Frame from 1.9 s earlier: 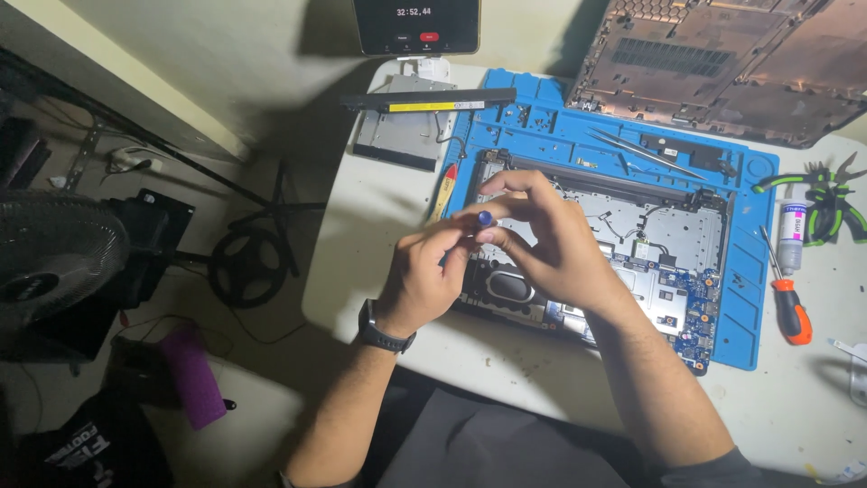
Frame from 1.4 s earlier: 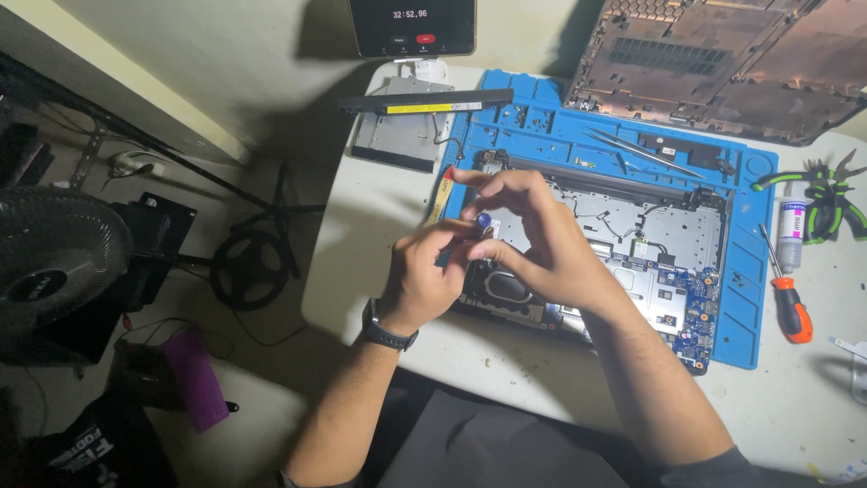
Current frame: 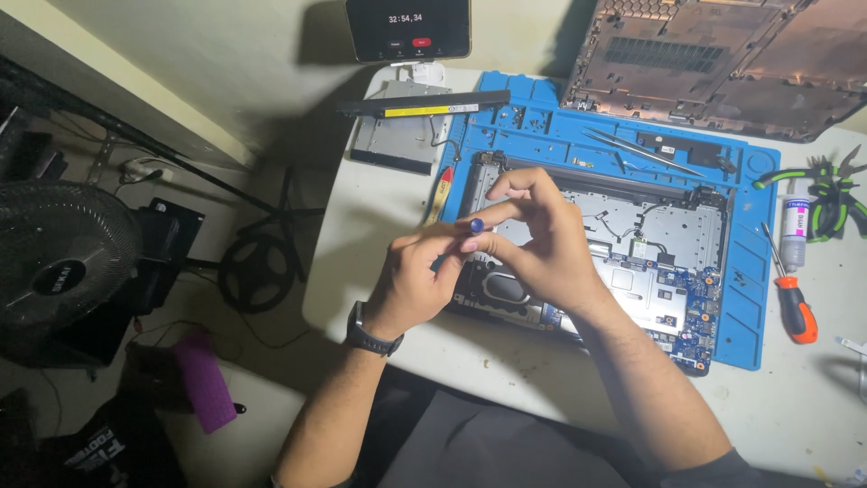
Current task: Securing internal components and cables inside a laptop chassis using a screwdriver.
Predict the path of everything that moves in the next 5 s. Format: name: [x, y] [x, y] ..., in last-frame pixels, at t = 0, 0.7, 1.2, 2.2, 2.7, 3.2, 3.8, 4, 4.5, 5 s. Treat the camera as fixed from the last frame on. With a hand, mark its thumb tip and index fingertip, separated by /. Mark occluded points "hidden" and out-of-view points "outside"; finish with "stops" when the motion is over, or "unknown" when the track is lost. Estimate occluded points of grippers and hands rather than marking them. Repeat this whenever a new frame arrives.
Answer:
precision screwdriver with blue cap: [475, 233] [474, 238] [476, 238] [482, 229] [469, 234] [445, 256] [444, 288] [455, 296] [460, 295] [470, 293]
left hand: [466, 238]/[476, 244] [477, 248]/[475, 224] [463, 242]/[479, 243] [472, 236]/[472, 232] [474, 232]/[472, 239] [455, 249]/[453, 248] [430, 282]/[422, 280] [431, 293]/[419, 290] [449, 294]/[432, 290] [465, 297]/[461, 293]
right hand: [464, 243]/[488, 202] [452, 247]/[492, 206] [467, 249]/[481, 204] [462, 243]/[478, 196] [453, 241]/[486, 220] [497, 277]/[495, 259] [581, 282]/[574, 279] [573, 303]/[562, 304] [560, 300]/[552, 303] [563, 300]/[555, 304]

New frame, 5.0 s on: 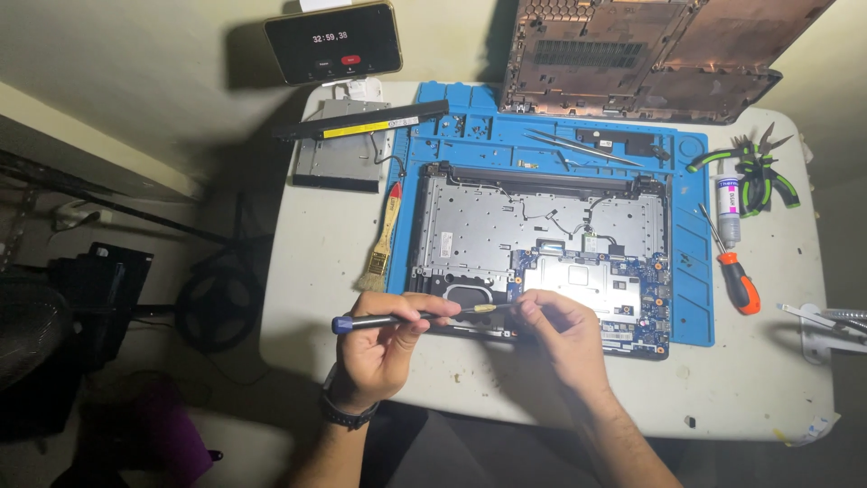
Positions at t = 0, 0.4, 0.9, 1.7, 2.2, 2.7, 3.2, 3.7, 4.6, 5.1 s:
precision screwdriver with blue cap: [423, 316] [459, 297] [502, 283] [499, 281] [507, 293] [516, 304] [547, 332] [541, 332] [535, 335] [528, 333]
left hand: [417, 321]/[413, 317] [472, 294]/[457, 287] [517, 294]/[504, 286] [513, 294]/[500, 286] [523, 306]/[510, 297] [529, 320]/[522, 308] [535, 332]/[543, 335] [537, 345]/[530, 337] [526, 345]/[535, 324] [517, 332]/[526, 336]
right hand: [523, 304]/[516, 308] [527, 311]/[523, 289] [509, 324]/[505, 315] [508, 325]/[505, 314] [510, 327]/[509, 319] [512, 332]/[510, 324] [542, 347]/[535, 304] [529, 362]/[534, 317] [530, 347]/[530, 328] [525, 338]/[541, 304]

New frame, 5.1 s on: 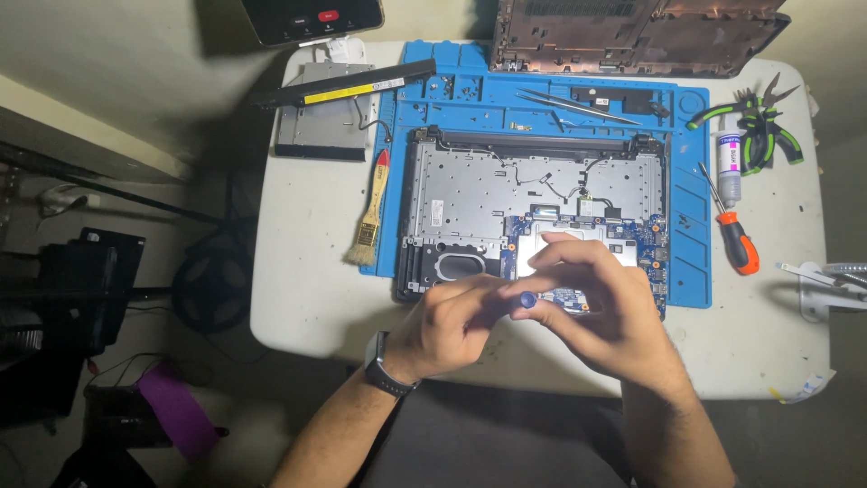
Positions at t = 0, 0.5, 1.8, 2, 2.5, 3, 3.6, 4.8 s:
precision screwdriver with blue cap: [520, 301] [527, 303] [527, 297] [530, 305] [528, 302] [531, 301] [530, 305] [467, 345]
left hand: [509, 301]/[519, 304] [520, 303]/[518, 315] [489, 303]/[520, 289] [531, 318]/[533, 304] [511, 304]/[528, 288] [506, 300]/[529, 291] [541, 317]/[522, 299] [460, 352]/[445, 341]
right hand: [517, 306]/[533, 270] [527, 318]/[545, 286] [507, 319]/[533, 283] [541, 307]/[520, 298] [528, 318]/[527, 291] [527, 310]/[532, 293] [538, 305]/[526, 296] [528, 361]/[525, 348]

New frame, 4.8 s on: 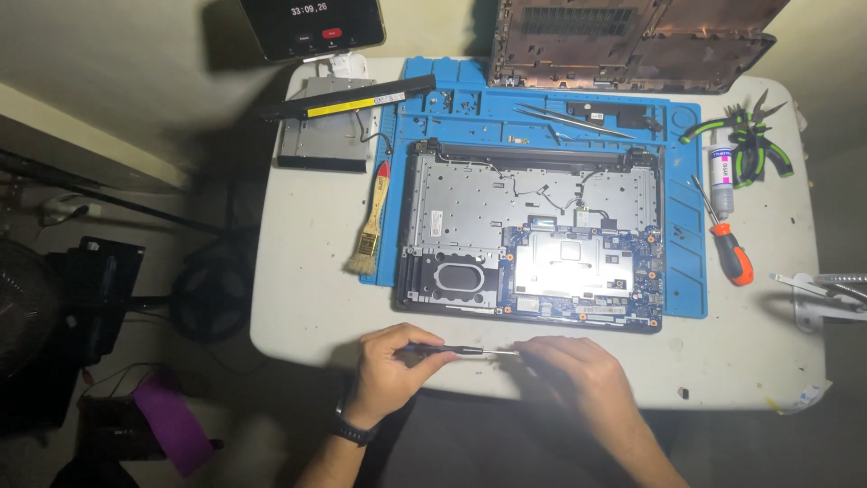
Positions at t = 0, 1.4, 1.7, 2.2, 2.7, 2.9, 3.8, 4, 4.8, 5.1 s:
black laptop battery with yellow label: [349, 100] [349, 100] [351, 98] [368, 182] [357, 191] stops
silver optical drive: [327, 127] [327, 127] [327, 127] [327, 127] [327, 127] [327, 127] [326, 120] [323, 122] [460, 223] [460, 202]
left hand: [457, 358]/[441, 347] [325, 141]/[319, 119] [334, 126]/[335, 88] [372, 211]/[355, 186] [365, 217]/[346, 196] [363, 214]/[348, 194] [372, 139]/[305, 110] [361, 145]/[300, 112] [430, 300]/[440, 204] [427, 261]/[450, 191]
right hand: [524, 367]/[521, 354] [510, 353]/[521, 336] [513, 347]/[529, 326] [517, 348]/[532, 323] [516, 349]/[531, 323] [516, 348]/[531, 324] stops

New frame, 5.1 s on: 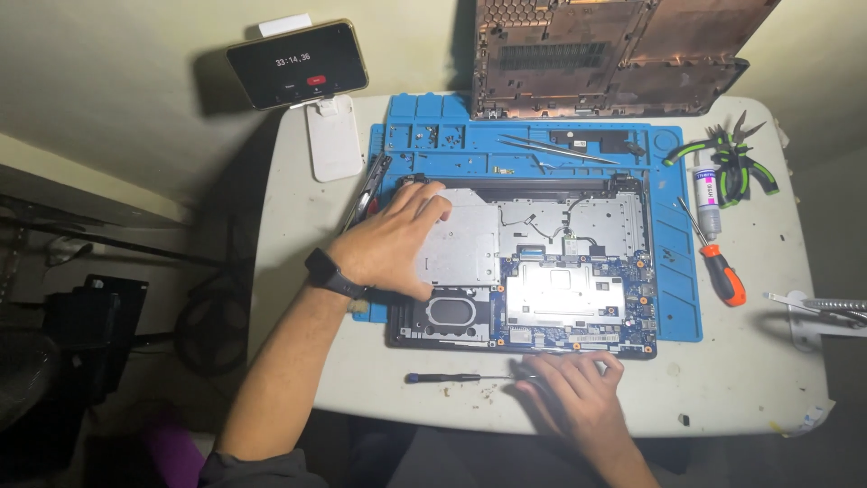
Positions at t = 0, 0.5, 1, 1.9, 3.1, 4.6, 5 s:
left hand: [420, 297]/[439, 227] [413, 286]/[435, 216] [403, 253]/[385, 230] [411, 245]/[392, 224] stops
right hand: [517, 381]/[527, 364] [511, 382]/[522, 363] [509, 355]/[513, 320] [481, 292]/[496, 260] [496, 274]/[507, 238] [606, 148]/[636, 140] [609, 139]/[634, 129]

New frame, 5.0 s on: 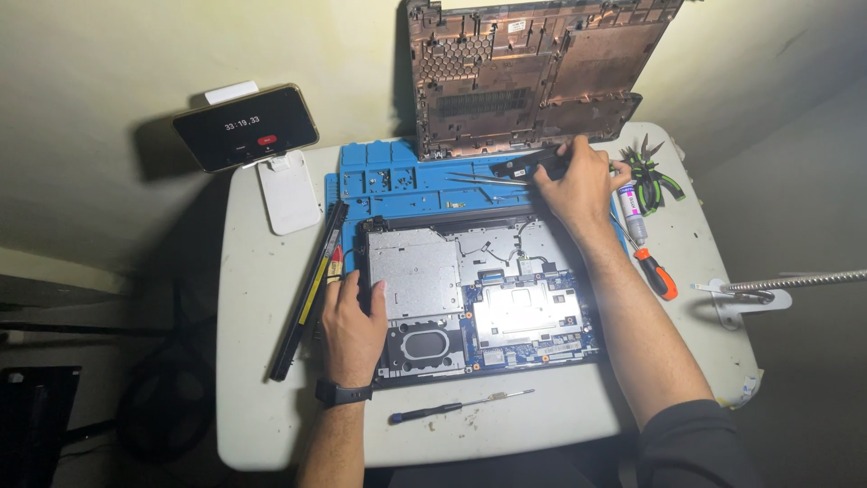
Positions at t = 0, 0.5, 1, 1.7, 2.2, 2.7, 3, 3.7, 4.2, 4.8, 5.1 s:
flat black plastic cover strip: [531, 164] [547, 146] [551, 154] [498, 237] [479, 228] stops
left hand: [378, 282]/[356, 272] [379, 281]/[357, 272] [384, 285]/[365, 268] [443, 288]/[445, 274] [442, 290]/[441, 276] [441, 289]/[441, 277] [441, 289]/[441, 276] [432, 288]/[436, 254] [425, 266]/[442, 234] [448, 286]/[459, 257] [454, 269]/[455, 264]
right hand: [542, 167]/[561, 156] [550, 147]/[557, 139] [576, 166]/[582, 153] [518, 231]/[521, 217] [503, 218]/[506, 208] [504, 219]/[508, 208] [502, 220]/[509, 209] [505, 239]/[506, 219] [497, 259]/[476, 240] [522, 251]/[508, 226] [519, 263]/[516, 244]

